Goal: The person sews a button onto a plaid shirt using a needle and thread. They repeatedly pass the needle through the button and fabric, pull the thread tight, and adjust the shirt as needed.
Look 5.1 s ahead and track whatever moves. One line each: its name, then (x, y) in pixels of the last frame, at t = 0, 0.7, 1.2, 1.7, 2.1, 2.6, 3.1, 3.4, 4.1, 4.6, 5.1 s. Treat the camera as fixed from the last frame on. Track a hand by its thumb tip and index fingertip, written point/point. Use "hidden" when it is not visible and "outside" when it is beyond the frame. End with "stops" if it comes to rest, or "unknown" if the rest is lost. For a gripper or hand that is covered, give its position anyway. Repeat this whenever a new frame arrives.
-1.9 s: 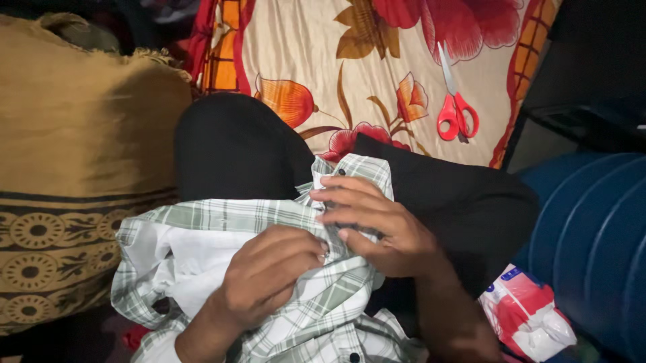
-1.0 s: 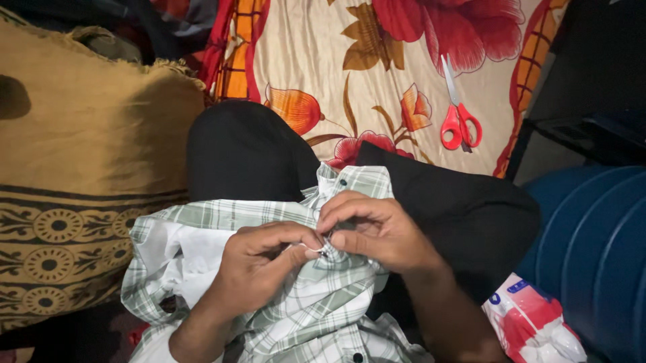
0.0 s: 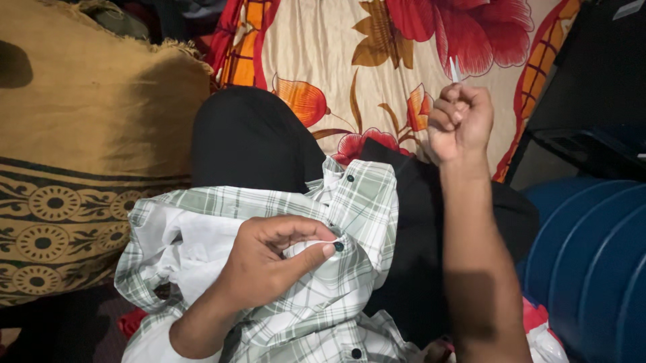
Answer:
sewing needle with green thread: (436, 109) (427, 87) (355, 198) (340, 240) (341, 245) (340, 237) (342, 236) (341, 227) (550, 224) (562, 208) (360, 243)
left hand: (327, 252)/(333, 239) (329, 250)/(334, 234) (329, 276)/(338, 261) (328, 277)/(335, 259) (328, 268)/(333, 251) (329, 251)/(332, 239) (332, 249)/(336, 240) (325, 233)/(327, 223) (296, 203)/(295, 192) (296, 211)/(296, 199) (318, 225)/(316, 209)
right hand: (465, 80)/(459, 86) (438, 82)/(433, 80) (382, 199)/(364, 194) (349, 244)/(345, 234) (350, 243)/(347, 239) (346, 238)/(352, 224) (347, 249)/(342, 246) (353, 257)/(364, 260) (580, 226)/(587, 219) (604, 201)/(609, 205) (386, 235)/(382, 229)

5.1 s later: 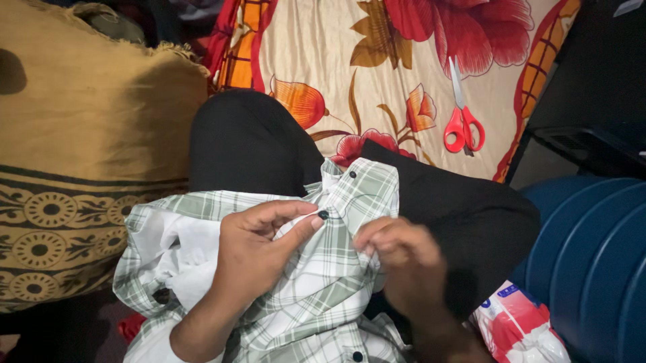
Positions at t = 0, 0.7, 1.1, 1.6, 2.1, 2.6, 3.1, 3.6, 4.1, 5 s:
sewing needle with green thread: (356, 244) (329, 241) (329, 238) (328, 230) (331, 232) (338, 241) (329, 224) (335, 230) (337, 238) (439, 134)
left hand: (314, 226)/(313, 210) (321, 230)/(323, 217) (322, 235)/(327, 223) (314, 234)/(320, 216) (316, 240)/(324, 226) (320, 251)/(330, 241) (318, 235)/(324, 226) (316, 246)/(327, 235) (326, 254)/(331, 240) (329, 254)/(334, 244)
right hand: (382, 236)/(378, 230) (337, 249)/(334, 251) (340, 247)/(337, 251) (333, 238)/(331, 234) (327, 241)/(334, 235) (342, 238)/(332, 226) (380, 223)/(379, 205) (347, 231)/(334, 220) (344, 237)/(334, 232) (471, 115)/(464, 117)

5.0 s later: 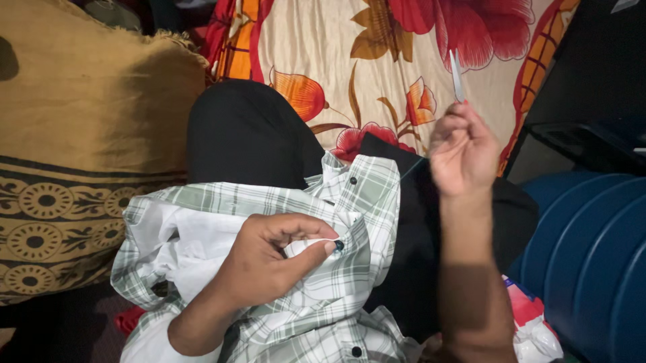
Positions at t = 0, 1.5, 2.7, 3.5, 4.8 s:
sewing needle with green thread: (440, 127) (333, 243) (355, 247) (335, 252) (335, 252)
left hand: (329, 249)/(334, 238) (294, 266)/(302, 238) (326, 257)/(317, 238) (321, 256)/(316, 238) (325, 255)/(320, 242)
right hand: (474, 107)/(467, 109) (335, 243)/(341, 242) (373, 265)/(370, 261) (341, 271)/(342, 256) (345, 266)/(353, 250)

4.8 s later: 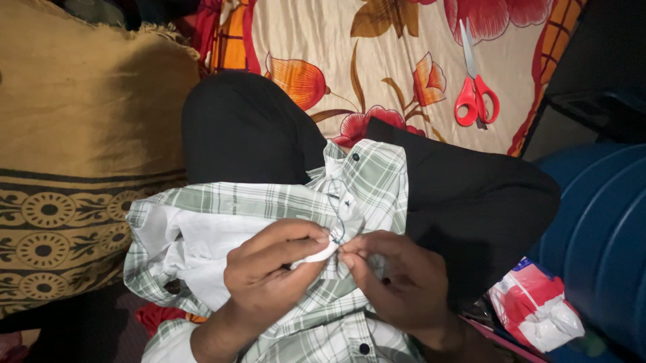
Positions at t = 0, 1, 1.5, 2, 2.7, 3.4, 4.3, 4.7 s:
green and white plaid shirt: (288, 262) (284, 263) (282, 264) (281, 263) (281, 263) (283, 264) (282, 262) (275, 262)
sewing needle with green thread: (338, 247) (328, 238) (335, 211) (389, 236) (332, 245) (399, 169) (538, 115) (374, 229)
left hand: (327, 251)/(320, 238) (315, 246)/(313, 236) (330, 288)/(342, 262) (320, 275)/(331, 250) (322, 274)/(323, 255) (334, 272)/(335, 258) (323, 269)/(324, 250) (319, 265)/(320, 248)
right hand: (349, 261)/(356, 244) (385, 320)/(371, 293) (343, 209)/(341, 201) (397, 253)/(392, 244) (387, 193)/(399, 148) (402, 166)/(401, 166) (574, 82)/(572, 87) (402, 222)/(401, 223)

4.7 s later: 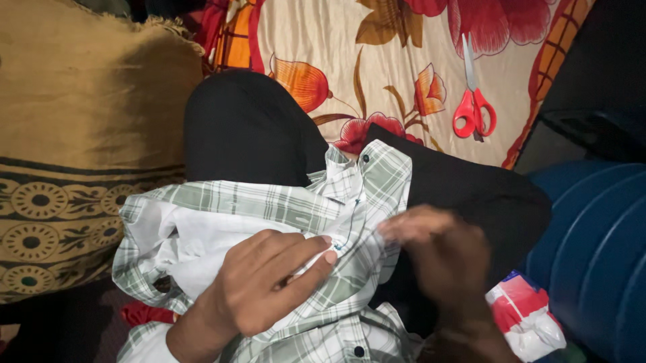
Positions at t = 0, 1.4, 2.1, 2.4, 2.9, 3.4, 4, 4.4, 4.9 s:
sewing needle with green thread: (378, 233) (342, 248) (343, 244) (343, 241) (345, 246) (341, 242) stops
left hand: (325, 267)/(327, 250) (328, 267)/(326, 244) (328, 257)/(330, 241) (328, 249)/(331, 234) (313, 234)/(315, 217) (323, 243)/(323, 228) stops
right hand: (406, 227)/(405, 228) (342, 255)/(349, 254) (350, 256)/(350, 247) (349, 253)/(353, 243) (350, 261)/(353, 249) (345, 256)/(349, 245) stops

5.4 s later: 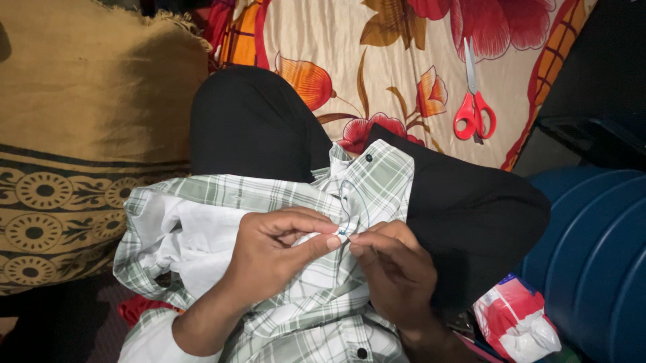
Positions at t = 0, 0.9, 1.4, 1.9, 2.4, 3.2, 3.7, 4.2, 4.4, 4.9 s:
sewing needle with green thread: (346, 237) (347, 239) (349, 242) (347, 234) (357, 228) (591, 165) (581, 154) (362, 250) (350, 247) (346, 241)
left hand: (331, 243)/(334, 232) (335, 240)/(340, 227) (338, 242)/(348, 230) (336, 241)/(340, 231) (341, 246)/(345, 235) (334, 239)/(340, 226) (329, 243)/(335, 222) stops
right hand: (353, 249)/(354, 238) (352, 247)/(359, 240) (360, 267)/(361, 258) (387, 206)/(400, 177) (361, 227)/(362, 225) outside/(617, 170) (618, 142)/(626, 135) (372, 254)/(372, 247) (359, 255)/(363, 247) (354, 253)/(356, 243)

